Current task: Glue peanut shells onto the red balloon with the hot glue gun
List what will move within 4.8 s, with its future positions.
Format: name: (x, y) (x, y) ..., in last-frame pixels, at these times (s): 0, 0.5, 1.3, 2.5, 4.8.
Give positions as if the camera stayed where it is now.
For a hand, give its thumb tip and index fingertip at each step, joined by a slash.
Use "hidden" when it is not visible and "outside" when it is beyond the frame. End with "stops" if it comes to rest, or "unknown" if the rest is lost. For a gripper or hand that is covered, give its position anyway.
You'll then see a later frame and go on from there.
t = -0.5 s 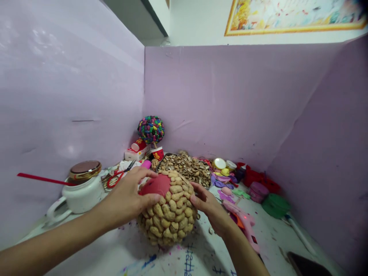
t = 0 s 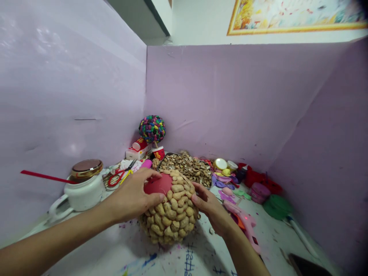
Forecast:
red balloon covered in peanut shells: (170, 207) (170, 207) (171, 207) (172, 208) (161, 195)
left hand: (163, 193)/(162, 178) (164, 193)/(156, 193) (162, 194)/(163, 200) (162, 193)/(161, 178) (212, 246)/(216, 244)

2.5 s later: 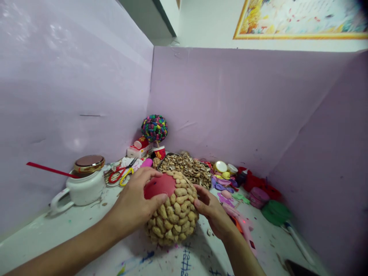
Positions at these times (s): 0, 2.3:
red balloon covered in peanut shells: (171, 208) (160, 194)
left hand: (163, 191)/(163, 177) (210, 247)/(214, 245)

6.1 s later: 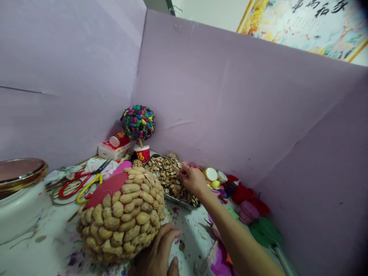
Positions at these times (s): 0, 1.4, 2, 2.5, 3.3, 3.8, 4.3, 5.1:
pink hot glue gun: (216, 230) (216, 230) (216, 230) (216, 230) (220, 233) (217, 229) (213, 212) (201, 220)
peanut shell half: hidden (190, 261) (191, 263) (190, 260) (192, 259) (211, 257) (202, 269) outside
left hand: (168, 257)/(178, 233) (189, 267)/(189, 263) (192, 265)/(189, 261) (188, 262)/(188, 264) (190, 263)/(192, 257) (213, 260)/(213, 262) (200, 268)/(200, 267) outside
right hand: (179, 175)/(179, 171) (193, 268)/(191, 255) (194, 263)/(193, 248) (194, 261)/(193, 245) (236, 268)/outside (233, 270)/outside (219, 269)/(221, 265) outside/(202, 273)

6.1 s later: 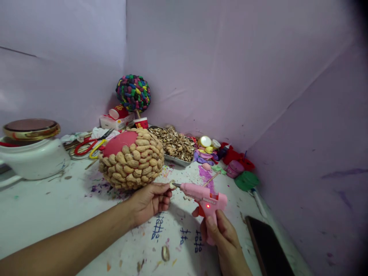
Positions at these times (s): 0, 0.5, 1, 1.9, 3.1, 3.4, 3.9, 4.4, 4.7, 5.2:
right hand: (208, 214)/(200, 221) (205, 214)/(197, 214) (205, 214)/(197, 217) (207, 213)/(199, 216) (206, 214)/(200, 204) (206, 214)/(200, 203) (207, 216)/(202, 215) (207, 219)/(200, 210) (206, 220)/(199, 206) (206, 221)/(201, 215)

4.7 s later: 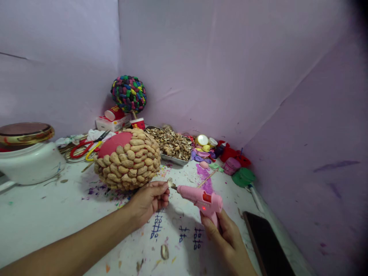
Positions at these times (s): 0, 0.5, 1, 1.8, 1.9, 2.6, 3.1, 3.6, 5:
pink hot glue gun: (202, 201) (201, 201) (202, 201) (207, 201) (206, 201) (205, 201) (205, 200) (207, 199) (215, 189)
peanut shell half: (170, 183) (172, 185) (172, 186) (171, 186) (171, 186) (171, 186) (171, 186) (171, 185) (49, 121)
left hand: (168, 186)/(168, 188) (169, 189)/(170, 189) (169, 190)/(169, 189) (169, 189)/(168, 187) (169, 189)/(168, 187) (169, 188)/(169, 187) (169, 189)/(169, 187) (169, 188)/(168, 186) (62, 126)/(63, 126)
right hand: (203, 218)/(197, 203) (204, 218)/(199, 213) (204, 217)/(200, 219) (208, 218)/(204, 219) (207, 217)/(203, 217) (207, 218)/(200, 209) (207, 217)/(200, 201) (209, 215)/(205, 216) (139, 183)/(168, 155)

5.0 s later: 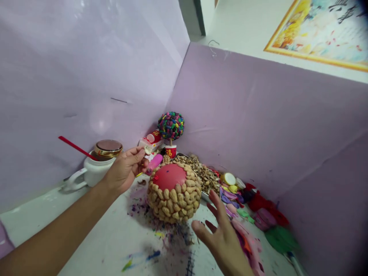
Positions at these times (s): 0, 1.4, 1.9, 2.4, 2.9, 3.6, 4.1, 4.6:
red balloon covered in peanut shells: (174, 192) (191, 214) (194, 214) (198, 217) stops
peanut shell half: (141, 148) (173, 189) (199, 179) (196, 192) hidden hidden hidden hidden
left hand: (147, 153)/(146, 153) (172, 190)/(174, 185) (194, 181)/(199, 177) (193, 193)/(194, 199) (204, 211)/(202, 219) (208, 212)/(202, 214) (198, 205)/(205, 213) (205, 207)/(204, 214)
right hand: (193, 216)/(210, 191) (216, 232)/(222, 205) (221, 232)/(227, 209) (218, 237)/(226, 213) stops

